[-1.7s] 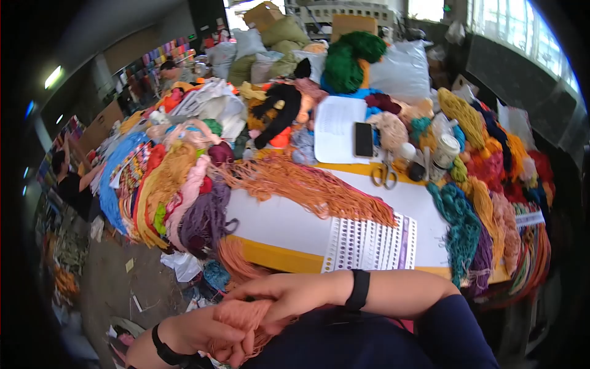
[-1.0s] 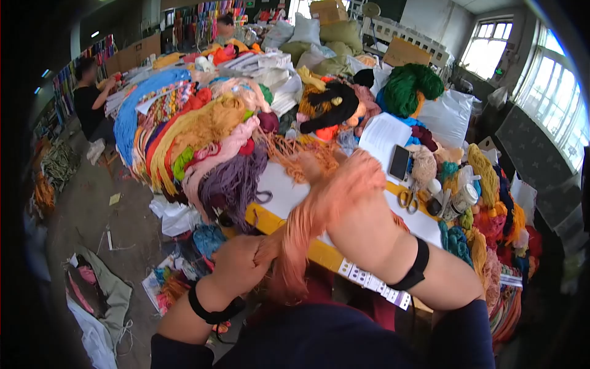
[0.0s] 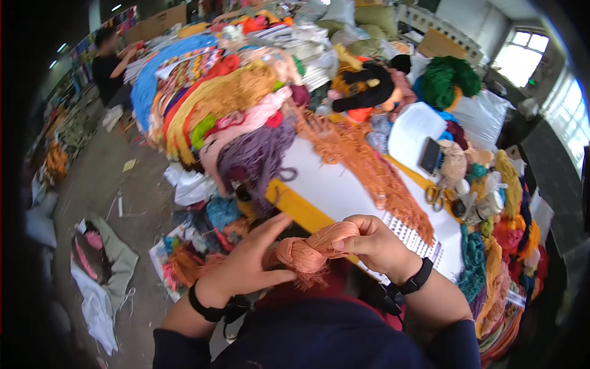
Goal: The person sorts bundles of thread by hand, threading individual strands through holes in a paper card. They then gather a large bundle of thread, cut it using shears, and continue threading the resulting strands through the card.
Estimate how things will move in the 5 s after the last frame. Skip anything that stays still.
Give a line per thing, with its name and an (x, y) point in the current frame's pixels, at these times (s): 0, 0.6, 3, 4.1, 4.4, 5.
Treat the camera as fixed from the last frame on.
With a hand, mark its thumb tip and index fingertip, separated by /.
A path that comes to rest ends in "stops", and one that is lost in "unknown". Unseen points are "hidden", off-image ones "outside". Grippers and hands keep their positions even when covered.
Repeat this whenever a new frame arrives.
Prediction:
salmon-orange thread bundle: (312, 251) (187, 254) hidden hidden hidden (233, 324)
large light pink thread skein: (497, 297) hidden (564, 249) (436, 233) (284, 230) (276, 181)
left hand: (293, 270)/(289, 217) (174, 250)/(163, 242) (345, 261)/(339, 264) (365, 281)/(401, 205) (310, 147)/(323, 98) (209, 40)/(299, 3)
right hand: (336, 242)/(331, 238) (363, 228)/(354, 229) unknown

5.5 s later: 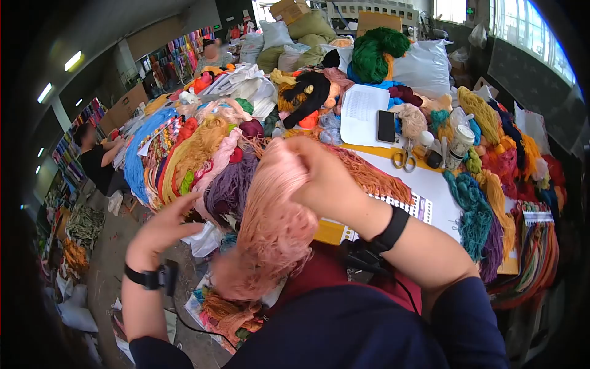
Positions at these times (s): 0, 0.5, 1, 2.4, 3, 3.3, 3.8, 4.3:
large light pink thread skein: (271, 220) (249, 209) (246, 199) (268, 195) (275, 212) (287, 199) (257, 183) (279, 258)
left hand: (203, 231)/(200, 194) (225, 178)/(237, 147) (194, 172)/(211, 159) (209, 204)/(193, 184) (203, 212)/(195, 191) (249, 229)/(241, 208) (308, 250)/(308, 237) (269, 253)/(296, 244)
right hand: (291, 183)/(286, 149) (262, 223)/(260, 192) (288, 187)/(294, 177) (312, 159)/(312, 130) (337, 191)/(332, 172) (288, 181)/(283, 167) (236, 176)/(245, 168) (313, 231)/(309, 216)

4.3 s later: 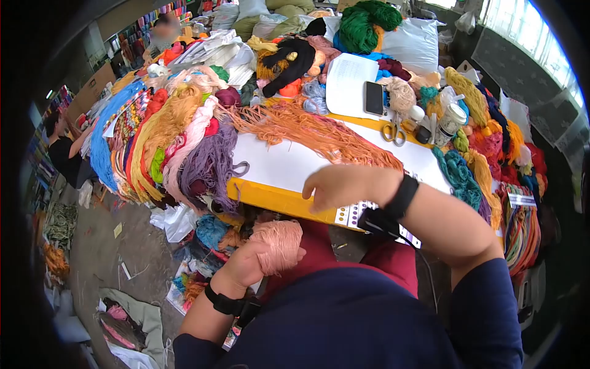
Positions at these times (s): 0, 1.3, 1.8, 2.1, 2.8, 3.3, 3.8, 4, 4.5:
large light pink thread skein: (277, 246) (229, 205) (250, 162) (261, 158) (248, 265) (248, 266) (248, 267) stops
gold-handled shears: (394, 130) (402, 123) (417, 138) (412, 152) (339, 247) (331, 251) (325, 242) (340, 240) (342, 245)
left hand: (267, 243)/(293, 228) (159, 210)/(182, 197) (162, 113)/(198, 92) (171, 43)/(191, 21) (158, 271)/(166, 257) (164, 273)/(169, 261) (162, 278)/(170, 266) (147, 284)/(161, 265) (149, 284)/(159, 266)
right hand: (316, 213)/(307, 195) (401, 133)/(403, 135) (420, 146)/(416, 148) (411, 178)/(408, 169) (341, 253)/(351, 261) (338, 255)/(344, 263) (332, 249)/(337, 256) (345, 247)/(351, 255) (344, 249)/(353, 259)

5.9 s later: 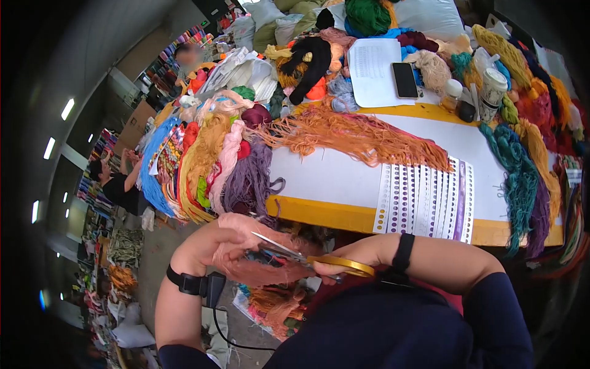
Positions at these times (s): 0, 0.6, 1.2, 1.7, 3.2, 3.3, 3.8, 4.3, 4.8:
large light pink thread skein: (256, 251) (267, 262) (268, 266) (276, 272) (210, 211) (199, 207) (133, 223) (326, 278) (330, 252)
gold-handled shears: (312, 260) (303, 262) (302, 263) (299, 267) (493, 174) stops
left hand: (241, 236)/(254, 227) (261, 257)/(265, 262) (262, 267)/(276, 260) (264, 283)/(278, 279) (116, 154)/(115, 141) (110, 149)/(111, 128) unknown
right hand: (315, 268)/(319, 282) (301, 271)/(310, 273) (301, 279)/(306, 270) (292, 274)/(315, 281) (492, 180)/(504, 182) (493, 182)/(504, 183) (307, 293)/(267, 238) (372, 285)/(350, 288) (363, 246)/(338, 236)

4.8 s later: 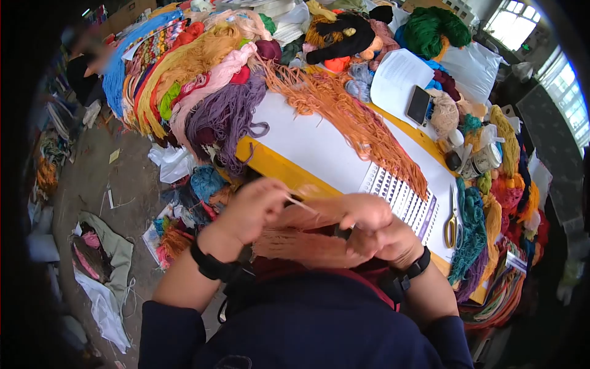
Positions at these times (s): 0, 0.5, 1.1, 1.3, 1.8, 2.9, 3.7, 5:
large light pink thread skein: (324, 231) (327, 186) (320, 201) (244, 148) (161, 125) (351, 214) (383, 167) (381, 175)
left hand: (282, 192)/(284, 195) (257, 244)/(256, 237) (320, 249)/(344, 219) (157, 105)/(223, 54) unknown
right hand: (379, 239)/(344, 217) (393, 144)/(362, 138) (381, 179)/(351, 195) (424, 184)/(404, 191) (428, 197)/(413, 199) (411, 227)/(402, 223) (406, 177)/(400, 178) (410, 189)/(403, 188)

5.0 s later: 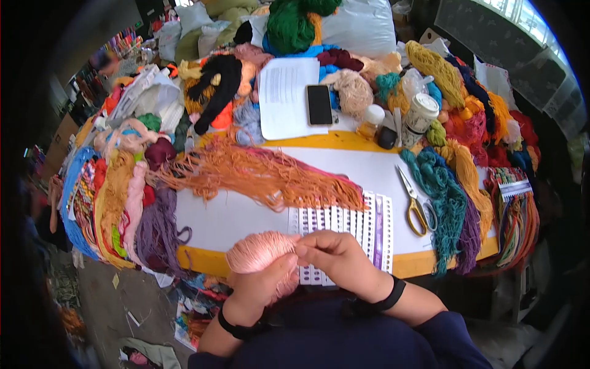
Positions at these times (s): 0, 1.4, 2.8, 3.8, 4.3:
large light pink thread skein: (264, 256) (266, 261) (251, 268) (257, 269) (257, 269)
left hand: (290, 256)/(295, 241) (296, 261)/(298, 238) (272, 256)/(279, 252) (283, 270)/(288, 253) (283, 268)/(287, 252)
right hand: (301, 253)/(296, 253) (299, 256)/(293, 256) (289, 262)/(285, 262) (298, 264)/(289, 259) (296, 259)/(288, 261)

